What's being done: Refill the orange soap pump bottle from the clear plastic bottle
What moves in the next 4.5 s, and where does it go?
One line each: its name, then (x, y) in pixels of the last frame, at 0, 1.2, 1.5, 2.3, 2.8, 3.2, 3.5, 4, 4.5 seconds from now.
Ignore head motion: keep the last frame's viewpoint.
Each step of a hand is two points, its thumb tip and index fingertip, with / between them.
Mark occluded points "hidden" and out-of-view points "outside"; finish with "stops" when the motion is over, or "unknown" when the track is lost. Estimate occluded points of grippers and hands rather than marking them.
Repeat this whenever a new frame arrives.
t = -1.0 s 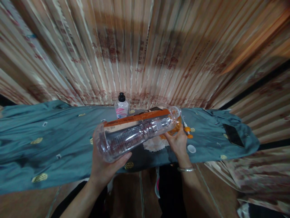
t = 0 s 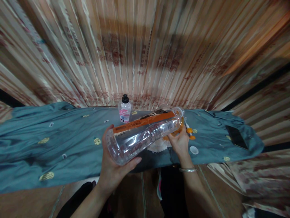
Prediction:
large clear plastic bottle: (143, 134) (145, 135) (146, 134) (148, 134) (148, 134) (152, 132) (156, 136) (156, 136) (154, 137)
orange soap bottle: (177, 130) (178, 130) (178, 129) (178, 130) (177, 130) (177, 128) (179, 127) (179, 125) (179, 124)

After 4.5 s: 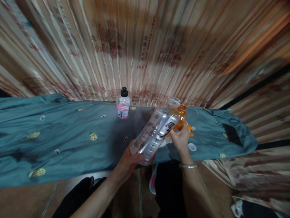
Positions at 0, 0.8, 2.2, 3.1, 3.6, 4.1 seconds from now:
large clear plastic bottle: (155, 133) (126, 126) (111, 128) (108, 132) stops
orange soap bottle: (179, 121) (174, 120) (166, 122) (161, 123) (162, 121) (163, 121)
left hand: (146, 155)/(146, 141) (137, 159)/(129, 140) (121, 145)/(109, 134) (139, 171)/(125, 152) (168, 139)/(150, 114) (162, 125)/(159, 117)
right hand: (168, 124)/(175, 119) (166, 123)/(176, 119) (159, 126)/(167, 118) (155, 128)/(162, 119) (157, 131)/(161, 117) (167, 129)/(168, 112)

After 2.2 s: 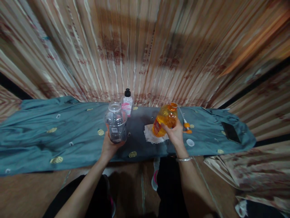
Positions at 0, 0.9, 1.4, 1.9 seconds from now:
left hand: (125, 140)/(114, 131) (141, 160)/(129, 144) (167, 134)/(150, 112) (162, 122)/(159, 115)
right hand: (159, 122)/(166, 116) (155, 124)/(162, 116) (156, 126)/(160, 115) (165, 125)/(167, 111)

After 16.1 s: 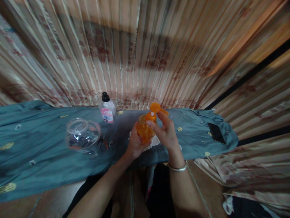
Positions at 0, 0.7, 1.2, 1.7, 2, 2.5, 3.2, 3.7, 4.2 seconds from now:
orange soap bottle: (145, 128) (138, 125) (135, 124) (138, 125) (141, 125) (140, 125) (138, 124) (139, 124) (141, 123)
orange pump head with tube: (155, 110) (139, 103) (136, 103) (141, 105) (143, 106) (146, 105) (146, 106) (146, 103) (149, 102)
white tissue: (154, 142) (154, 142) (149, 136) (154, 125) (159, 118) hidden hidden hidden hidden
left hand: (153, 140)/(141, 122) (144, 137)/(131, 121) (141, 136)/(129, 121) (144, 137)/(133, 122) (146, 139)/(136, 122) (148, 138)/(133, 117) (147, 135)/(134, 123) (143, 132)/(136, 122) (142, 130)/(138, 123)
right hand: (146, 118)/(149, 110) (149, 135)/(149, 131) (153, 129)/(151, 129) (148, 125)/(150, 125) (150, 112)/(146, 110) (150, 124)/(149, 113) (146, 121)/(146, 109) (142, 126)/(149, 109) (140, 132)/(140, 117)

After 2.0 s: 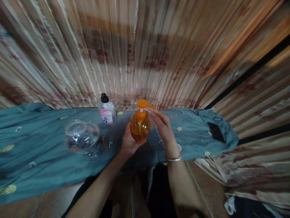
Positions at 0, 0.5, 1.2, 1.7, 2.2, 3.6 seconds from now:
orange soap bottle: (140, 126) (140, 126) (138, 124) (138, 124) (140, 123) (146, 124)
orange pump head with tube: (142, 107) (145, 106) (145, 107) (145, 103) (148, 102) (152, 102)
white tissue: (150, 119) hidden hidden hidden (141, 122) hidden
left hand: (146, 139)/(135, 123) (147, 138)/(132, 118) (146, 135)/(133, 123) (142, 133)/(135, 123) (142, 131)/(137, 123) (138, 132)/(139, 124)
right hand: (148, 113)/(144, 110) (149, 125)/(147, 114) (145, 122)/(144, 110) (141, 127)/(148, 110) (139, 132)/(139, 118) (143, 123)/(153, 107)

